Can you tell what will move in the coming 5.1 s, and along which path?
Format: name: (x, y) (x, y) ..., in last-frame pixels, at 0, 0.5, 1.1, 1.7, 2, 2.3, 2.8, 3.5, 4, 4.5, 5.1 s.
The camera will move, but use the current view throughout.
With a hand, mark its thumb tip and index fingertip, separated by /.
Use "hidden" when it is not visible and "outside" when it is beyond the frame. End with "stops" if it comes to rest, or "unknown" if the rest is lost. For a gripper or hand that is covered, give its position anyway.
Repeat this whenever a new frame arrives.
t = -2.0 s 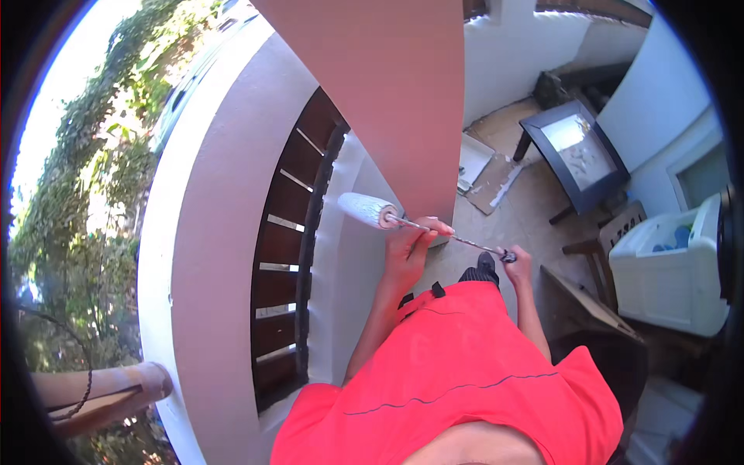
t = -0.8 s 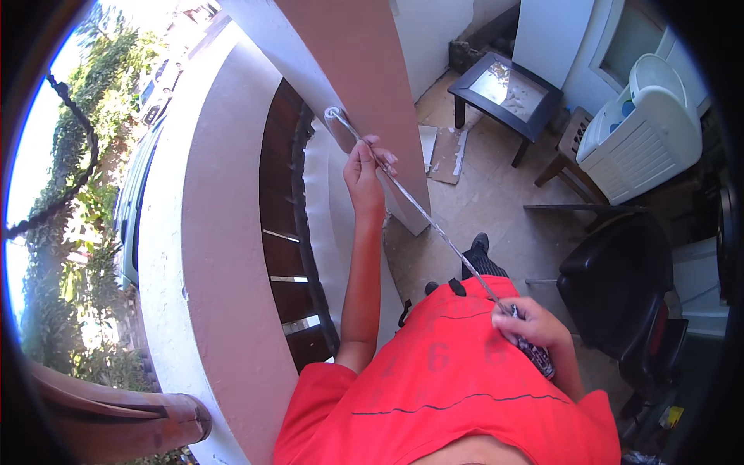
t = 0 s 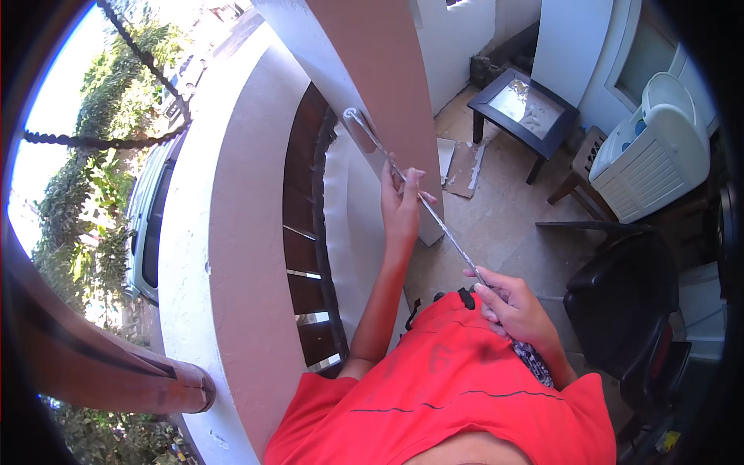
long-handled paint roller: (437, 219) (427, 218) (443, 216) (441, 199) (448, 214) (430, 194) (454, 225) (468, 217) (464, 212) stops
left hand: (411, 170)/(397, 155) (441, 228)/(421, 195) (469, 238)/(447, 205) (462, 209)/(439, 185) (480, 237)/(453, 205) (446, 201)/(426, 177) (485, 258)/(462, 218) (508, 244)/(467, 214) (504, 240)/(463, 213) stops
right hand: (482, 289)/(467, 276) (456, 270)/(443, 256) (488, 279)/(475, 261) (492, 246)/(475, 248) (504, 276)/(486, 278) (473, 237)/(460, 241) (505, 298)/(490, 291) (522, 285)/(504, 278) (519, 279)/(501, 270) stops

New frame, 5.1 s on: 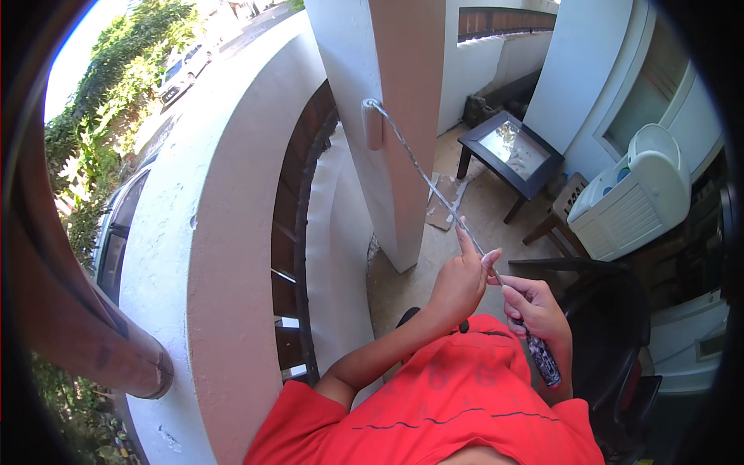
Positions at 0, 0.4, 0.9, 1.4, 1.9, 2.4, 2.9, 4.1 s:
long-handled paint roller: (456, 217) (426, 188) (407, 188) (436, 215) (437, 239) (419, 221) (418, 216) (446, 247)
left hand: (493, 253)/(455, 223) (445, 191)/(417, 173) (407, 167)/(396, 156) (458, 229)/(448, 210) (450, 250)/(443, 234) (430, 225)/(418, 210) (435, 222)/(425, 209) (469, 265)/(463, 248)
right hand: (508, 290)/(490, 284) (461, 229)/(450, 230) (423, 208)/(416, 209) (506, 328)/(501, 330) (498, 344)/(505, 350) (473, 311)/(479, 316) (478, 305)/(483, 312) (513, 340)/(510, 341)

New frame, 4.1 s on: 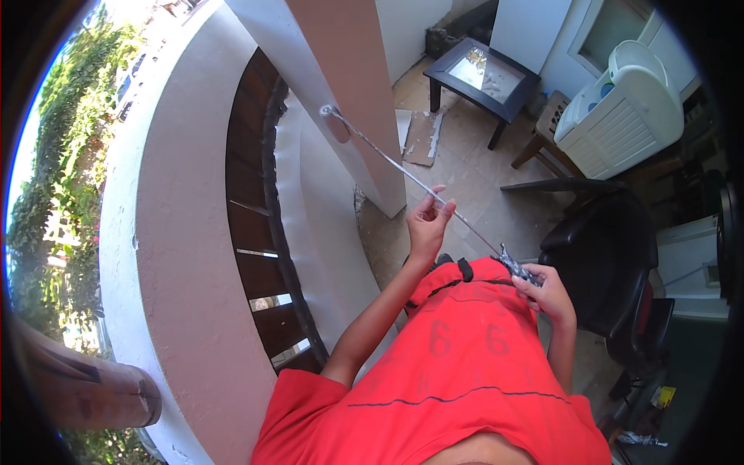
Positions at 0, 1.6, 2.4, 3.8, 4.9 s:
long-handled paint roller: (424, 188) (390, 167) (391, 166) (359, 188) (371, 200)
left hand: (454, 203)/(444, 187) (391, 159)/(401, 162) (396, 166)/(404, 162) (373, 187)/(367, 180) (370, 207)/(378, 210)
right hand: (515, 280)/(512, 282) (464, 247)/(461, 243) (470, 244)/(468, 238) (338, 156)/(338, 168) (358, 172)/(353, 182)

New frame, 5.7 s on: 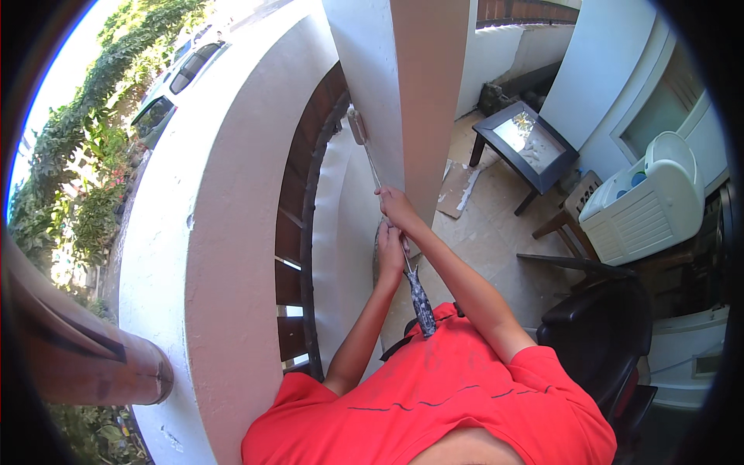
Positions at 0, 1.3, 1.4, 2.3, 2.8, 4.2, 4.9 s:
long-handled paint roller: (391, 214) (452, 233) (456, 241) (453, 223) (448, 207) (450, 218) (458, 238)
left hand: (395, 225)/(401, 227) (440, 226)/(428, 190) (447, 236)/(437, 200) (443, 223)/(428, 174) (437, 207)/(419, 158) (450, 232)/(431, 181) (458, 251)/(438, 197)
right hand: (381, 188)/(375, 194) (451, 228)/(437, 221) (457, 236)/(442, 227) (453, 225)/(443, 205) (442, 205)/(432, 185) (457, 228)/(447, 209) (466, 248)/(453, 234)

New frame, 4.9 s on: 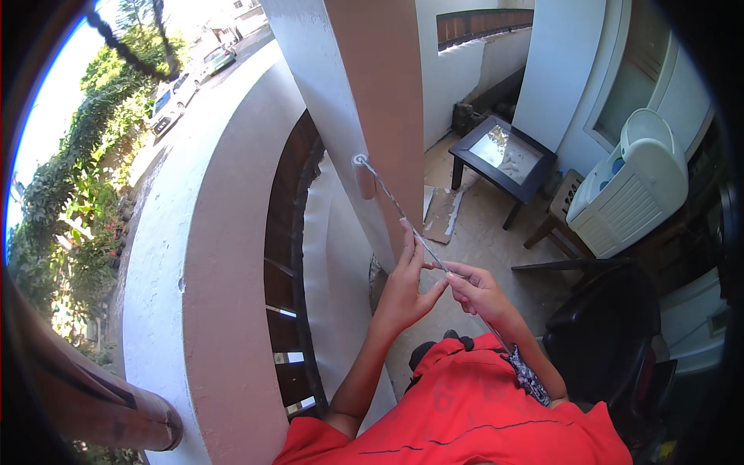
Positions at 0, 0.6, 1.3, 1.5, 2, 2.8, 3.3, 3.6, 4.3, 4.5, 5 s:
long-handled paint roller: (443, 267) (440, 262) (435, 254) (440, 261) (442, 269) (435, 262) (442, 271) (441, 265) (441, 271) (444, 273) (443, 254)
right hand: (451, 276)/(438, 264) (448, 270)/(434, 262) (442, 260)/(427, 253) (448, 269)/(432, 261) (452, 277)/(437, 270) (443, 268)/(428, 268) (454, 281)/(439, 274) (449, 271)/(434, 266) (451, 279)/(436, 274) (453, 279)/(438, 274) (454, 262)/(437, 248)

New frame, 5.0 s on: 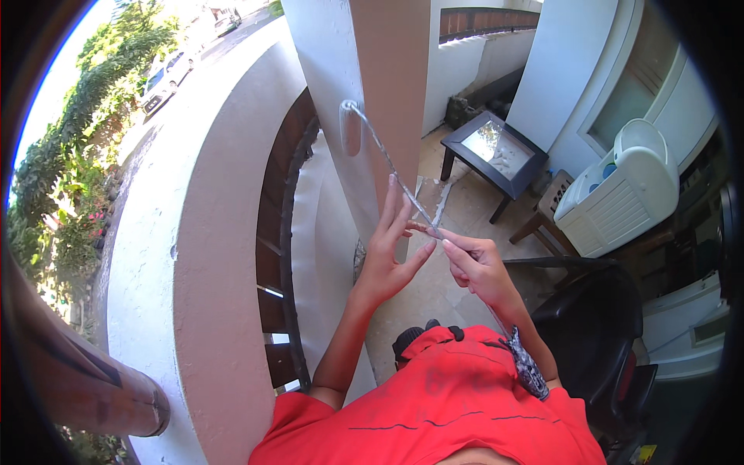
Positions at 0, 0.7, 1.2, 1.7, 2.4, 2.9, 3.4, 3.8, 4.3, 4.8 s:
long-handled paint roller: (439, 235) (425, 178) (472, 149) (435, 181) (469, 113) (460, 206) (466, 220) (455, 214) (463, 210) (464, 181)
left hand: (429, 241)/(408, 188) (435, 199)/(415, 157) (467, 208)/(443, 156) (464, 246)/(460, 214) (432, 211)/(407, 163) (473, 245)/(458, 204) (487, 270)/(479, 228) (475, 268)/(472, 233) (479, 268)/(479, 236) (497, 266)/(496, 223)
right hand: (450, 243)/(432, 229) (484, 325)/(476, 315) (484, 278)/(486, 279) (478, 293)/(487, 295) (601, 244)/(614, 228) (572, 301)/(581, 298) (530, 319)/(536, 316) (506, 309)/(511, 305) (509, 303)/(515, 300) (493, 294)/(496, 292)

